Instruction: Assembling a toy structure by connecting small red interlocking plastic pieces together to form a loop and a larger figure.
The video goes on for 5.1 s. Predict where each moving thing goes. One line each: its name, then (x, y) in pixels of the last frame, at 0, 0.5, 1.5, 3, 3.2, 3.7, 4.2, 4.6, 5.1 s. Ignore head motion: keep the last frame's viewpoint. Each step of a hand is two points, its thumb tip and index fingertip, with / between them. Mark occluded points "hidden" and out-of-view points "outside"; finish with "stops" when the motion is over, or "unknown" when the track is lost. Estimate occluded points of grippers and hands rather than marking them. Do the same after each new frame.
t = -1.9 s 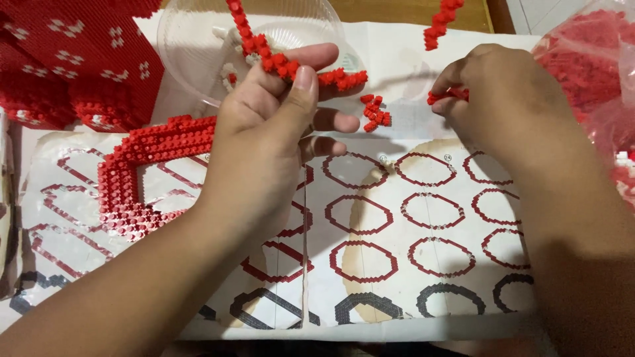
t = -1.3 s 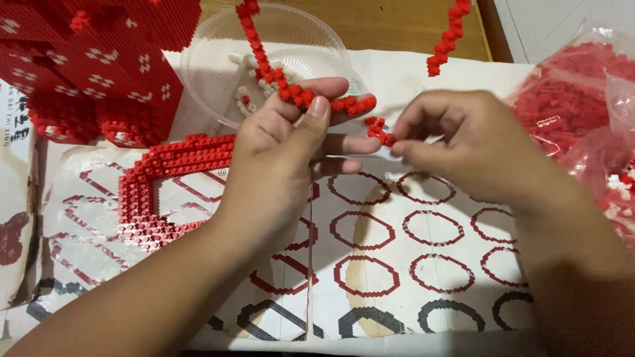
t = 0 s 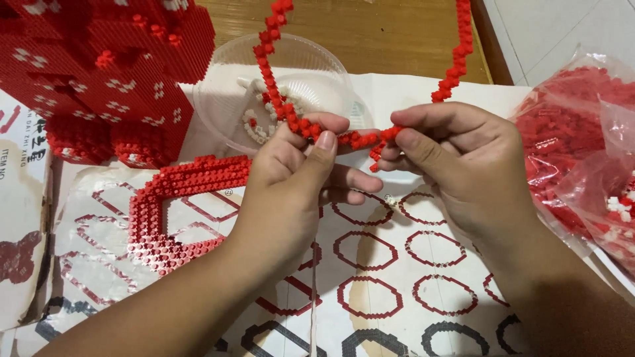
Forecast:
thin red brick loop: (301, 125) (304, 126) (305, 126) (308, 129) (307, 126) (305, 122) (314, 129) (314, 129) (297, 120)
long red brick piece: (391, 134) (391, 135) (394, 137) (390, 143) (390, 140) (393, 138) (398, 141) (394, 141) (376, 139)
left hand: (332, 132)/(340, 128) (335, 133)/(342, 128) (339, 137)/(346, 130) (342, 141)/(349, 133) (343, 140)/(348, 130) (336, 136)/(344, 122) (355, 147)/(360, 129) (357, 148)/(368, 124) (348, 143)/(365, 146)
right hand: (398, 138)/(399, 116) (400, 138)/(398, 117) (403, 137)/(400, 118) (397, 140)/(403, 128) (396, 138)/(402, 123) (389, 143)/(383, 127) (396, 145)/(391, 127) (388, 146)/(393, 129) (416, 141)/(418, 128)

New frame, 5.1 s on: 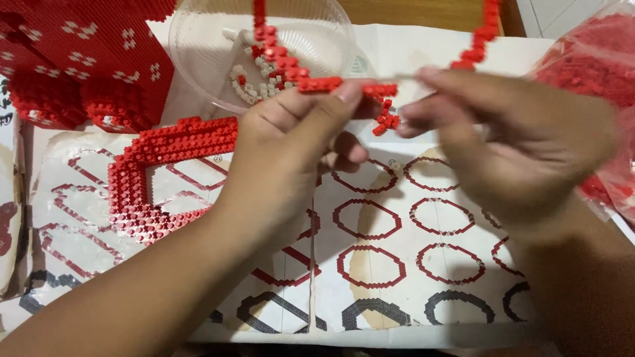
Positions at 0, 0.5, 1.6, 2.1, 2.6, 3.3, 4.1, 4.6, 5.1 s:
thin red brick loop: (289, 67) (259, 50) (275, 34) (272, 34) (281, 44) (282, 57) (276, 83) (282, 88) (288, 91)
long red brick piece: (383, 90) (361, 75) (385, 69) (382, 74) (388, 83) (388, 100) (396, 113) (396, 122) (398, 123)
small red brick piece: hidden hidden hidden hidden hidden (393, 148) (422, 124) stops
left hand: (350, 94)/(369, 100) (333, 77)/(348, 59) (347, 71)/(377, 54) (342, 74)/(374, 50) (353, 84)/(377, 66) (359, 101)/(376, 84) (365, 114)/(381, 94) (368, 121)/(387, 105) (374, 125)/(388, 108)
right hand: (429, 93)/(433, 77) (435, 106)/(421, 100) (253, 44)/(255, 44) (269, 41)/(259, 32) (404, 89)/(403, 74) (385, 155)/(399, 139) (399, 138)/(429, 107) stops

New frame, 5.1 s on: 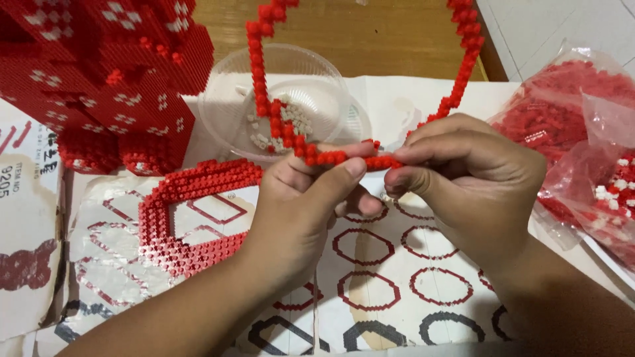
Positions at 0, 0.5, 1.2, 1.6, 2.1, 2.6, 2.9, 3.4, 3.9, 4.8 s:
small red brick piece: (395, 162) (394, 161) (392, 158) (393, 159) (394, 161) (390, 159) (377, 154) (377, 173) (374, 169) (389, 168)
left hand: (360, 165)/(371, 151) (360, 164)/(370, 146) (358, 160)/(372, 144) (359, 161)/(371, 148) (362, 163)/(374, 148) (362, 164)/(376, 149) (357, 158)/(362, 142) (369, 172)/(360, 168) (364, 168)/(356, 160) (370, 175)/(354, 153)
right hand: (384, 176)/(400, 152) (381, 173)/(401, 151) (379, 165)/(402, 149) (382, 168)/(406, 151) (383, 166)/(403, 154) (382, 162)/(398, 151) (374, 165)/(382, 149) (368, 181)/(381, 169) (375, 178)/(381, 167) (385, 171)/(401, 162)

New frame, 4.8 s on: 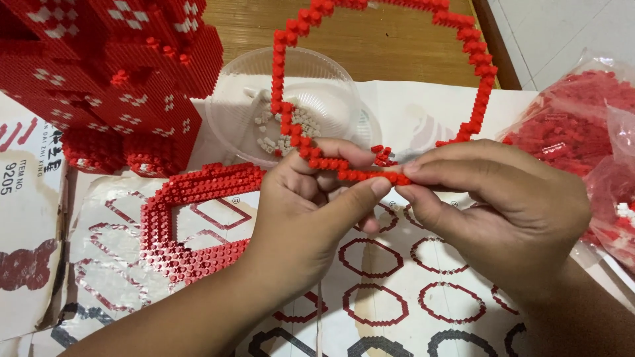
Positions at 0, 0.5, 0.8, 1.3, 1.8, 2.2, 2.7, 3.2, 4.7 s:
thin red brick loop: (310, 152) (312, 157) (311, 156) (311, 157) (291, 138) (305, 140) (299, 143) (293, 143) (319, 132)
long red brick piece: hidden hidden hidden hidden (366, 158) (376, 173) (375, 175) hidden (394, 174)
small red brick piece: (403, 179) (398, 179) (395, 180) (393, 181) (380, 159) (392, 177) (393, 178) (391, 180) (409, 178)
left hand: (383, 187)/(367, 163) (381, 184)/(364, 168) (384, 184)/(370, 173) (382, 187)/(367, 168) (361, 166)/(347, 146) (374, 175)/(355, 151) (381, 181)/(343, 157) (378, 177)/(334, 158) (379, 178)/(376, 152)
right hand: (398, 183)/(416, 174) (394, 182)/(405, 176) (392, 184)/(402, 179) (392, 186)/(400, 175) (444, 131)/(459, 134) (439, 123)/(433, 146) (433, 135)/(421, 148) (476, 124)/(424, 149) (325, 76)/(334, 83)

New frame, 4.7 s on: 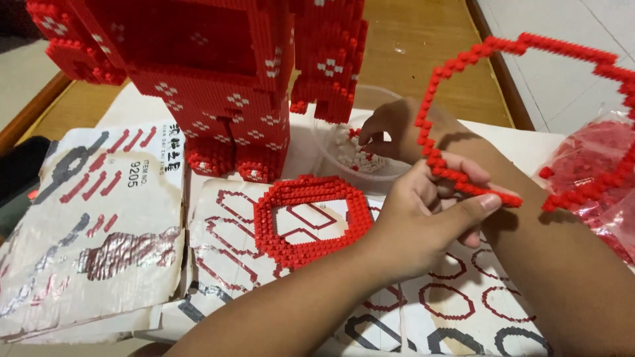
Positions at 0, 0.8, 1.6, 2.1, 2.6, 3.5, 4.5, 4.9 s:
thin red brick loop: (435, 164) (430, 159) (425, 159) (418, 154) (446, 166) (449, 176) (451, 180) (448, 182)
long red brick piece: (501, 198) (496, 193) (484, 184) (464, 182) (479, 205) (479, 217) stops
small red brick piece: (515, 201) (510, 197) (499, 187) (477, 186) (488, 212) (489, 227) stops
tiny red brick piece: hidden hidden hidden (470, 223) (504, 228) (496, 226) (492, 230) (484, 231)
left hand: (492, 200)/(481, 181) (489, 193)/(477, 178) (481, 189)/(469, 173) (457, 185)/(440, 166) (484, 205)/(471, 152) (484, 217)/(478, 183) (482, 223)/(477, 187) (475, 223)/(473, 190)
right hand: (404, 118)/(411, 124) (404, 120)/(396, 129) (472, 210)/(469, 195) (482, 230)/(466, 224) (499, 233)/(505, 220) (495, 231)/(496, 218) (494, 232)/(494, 222) (502, 230)/(485, 223)

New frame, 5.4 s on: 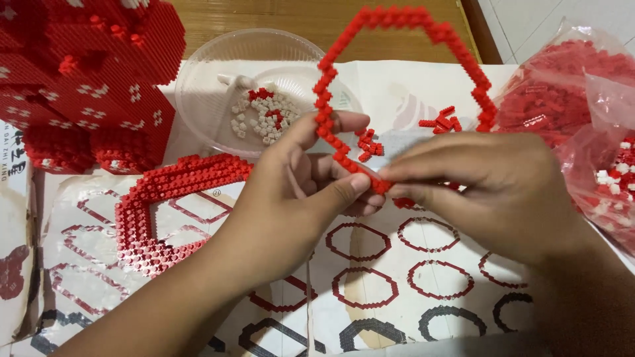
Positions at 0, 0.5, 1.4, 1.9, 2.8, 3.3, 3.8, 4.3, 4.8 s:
thin red brick loop: (324, 127) (333, 130) (333, 135) (310, 125) (290, 121) (301, 127) (302, 119) (285, 110) (301, 116)
long red brick piece: (367, 176) (369, 177) (369, 183) (359, 164) (362, 150) (365, 150) (367, 149) (362, 143) (385, 146)
small red brick piece: (378, 185) (382, 188) (382, 195) (371, 172) (375, 151) (378, 152) (380, 150) (377, 143) (403, 144)
tiny red brick piece: (386, 184) (390, 185) (389, 192) (377, 167) (382, 148) (384, 146) (387, 144) (384, 135) (411, 136)
left hand: (367, 180)/(366, 129) (375, 183)/(372, 131) (376, 189)/(372, 140) (357, 170)/(348, 131) (340, 152)/(331, 133) (341, 155)/(349, 134) (319, 137)/(337, 123) (300, 114)/(323, 108) (322, 129)/(344, 113)
right hand: (396, 190)/(382, 172) (396, 189)/(393, 184) (392, 193)/(393, 192) (433, 143)/(435, 125) (441, 108)/(426, 105) (461, 97)/(438, 97) (470, 96)/(445, 94) (454, 96)/(423, 78) (396, 158)/(394, 147)

